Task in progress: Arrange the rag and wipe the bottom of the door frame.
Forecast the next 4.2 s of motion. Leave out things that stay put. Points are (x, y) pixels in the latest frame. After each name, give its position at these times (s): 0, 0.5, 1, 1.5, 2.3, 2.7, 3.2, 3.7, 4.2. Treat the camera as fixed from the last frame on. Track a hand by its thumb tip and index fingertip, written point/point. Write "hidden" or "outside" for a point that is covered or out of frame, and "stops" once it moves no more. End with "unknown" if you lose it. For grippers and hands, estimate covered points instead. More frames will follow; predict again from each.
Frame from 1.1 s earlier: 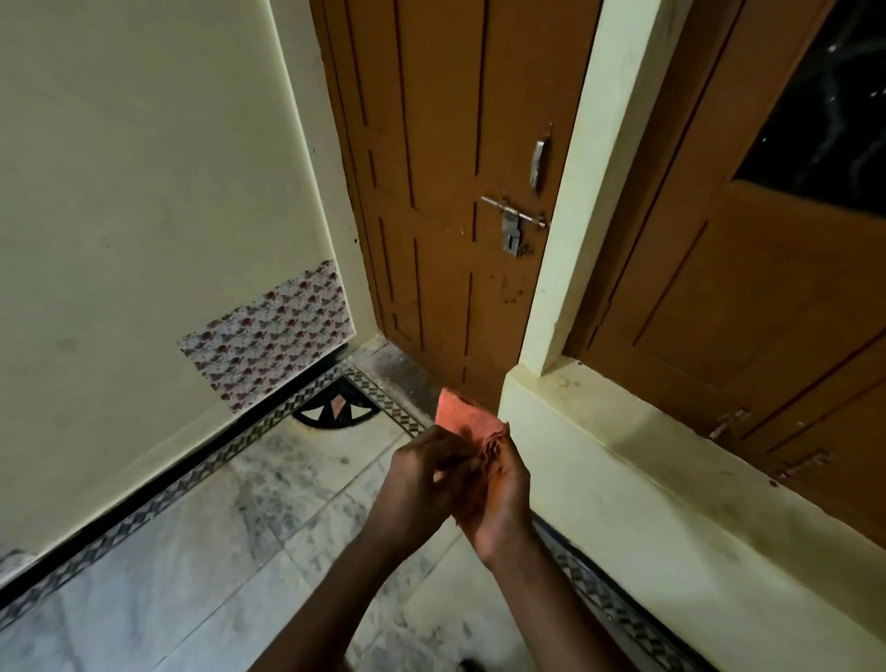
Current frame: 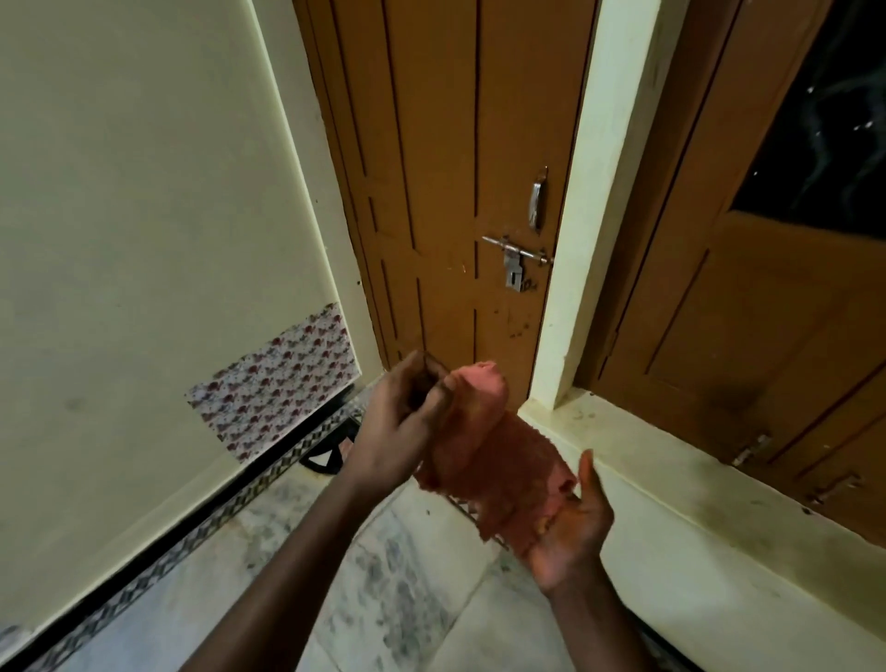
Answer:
pinkish-red rag: (494, 457) (451, 377) (404, 476) (388, 479) (383, 485) (369, 487) (380, 481) (407, 456) (435, 494)
left hand: (450, 376)/(450, 393) (448, 288)/(449, 305) (357, 443)/(369, 405) (336, 478)/(337, 467) (332, 444)/(342, 441) (344, 450)/(346, 437) (349, 440)/(351, 435) (371, 384)/(370, 354) (386, 446)/(419, 461)
right hand: (576, 450)/(513, 430) (526, 374)/(510, 320) (413, 429)/(409, 405) (395, 448)/(392, 415) (378, 456)/(406, 437) (390, 474)/(407, 441) (419, 467)/(431, 455) (420, 439)/(427, 421) (437, 464)/(448, 427)

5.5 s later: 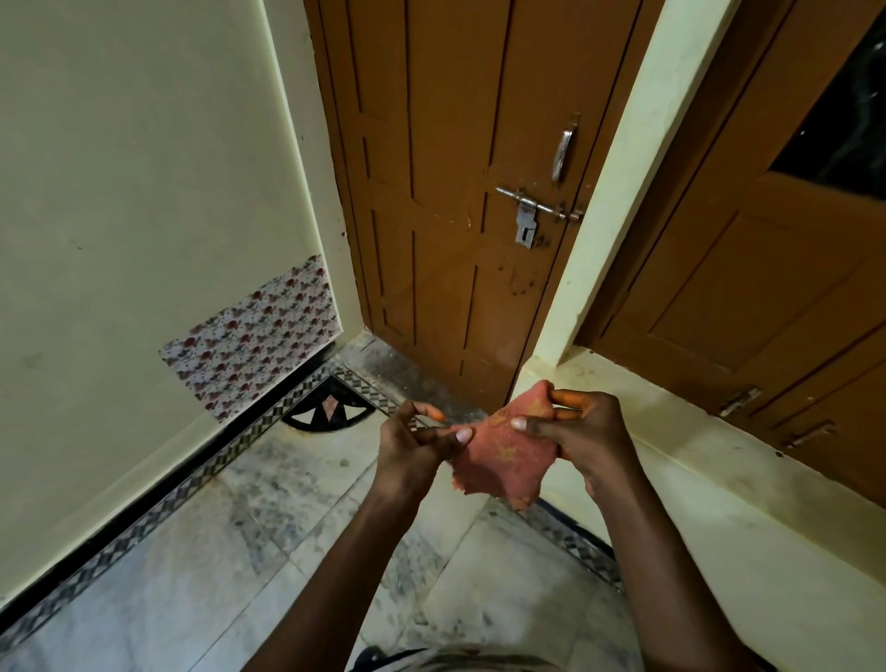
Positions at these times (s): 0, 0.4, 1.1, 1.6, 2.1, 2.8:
pinkish-red rag: (505, 449) (487, 436) (473, 415) (527, 411) (613, 374) (595, 361)
left hand: (467, 437)/(441, 421) (461, 434)/(456, 418) (452, 378)/(446, 377) (505, 382)/(495, 368) (589, 373)/(594, 350) (590, 383)/(589, 355)
right hand: (510, 425)/(535, 391) (498, 443)/(525, 376) (499, 393)/(506, 391) (570, 370)/(566, 373) (630, 384)/(636, 371) (606, 368)/(602, 373)

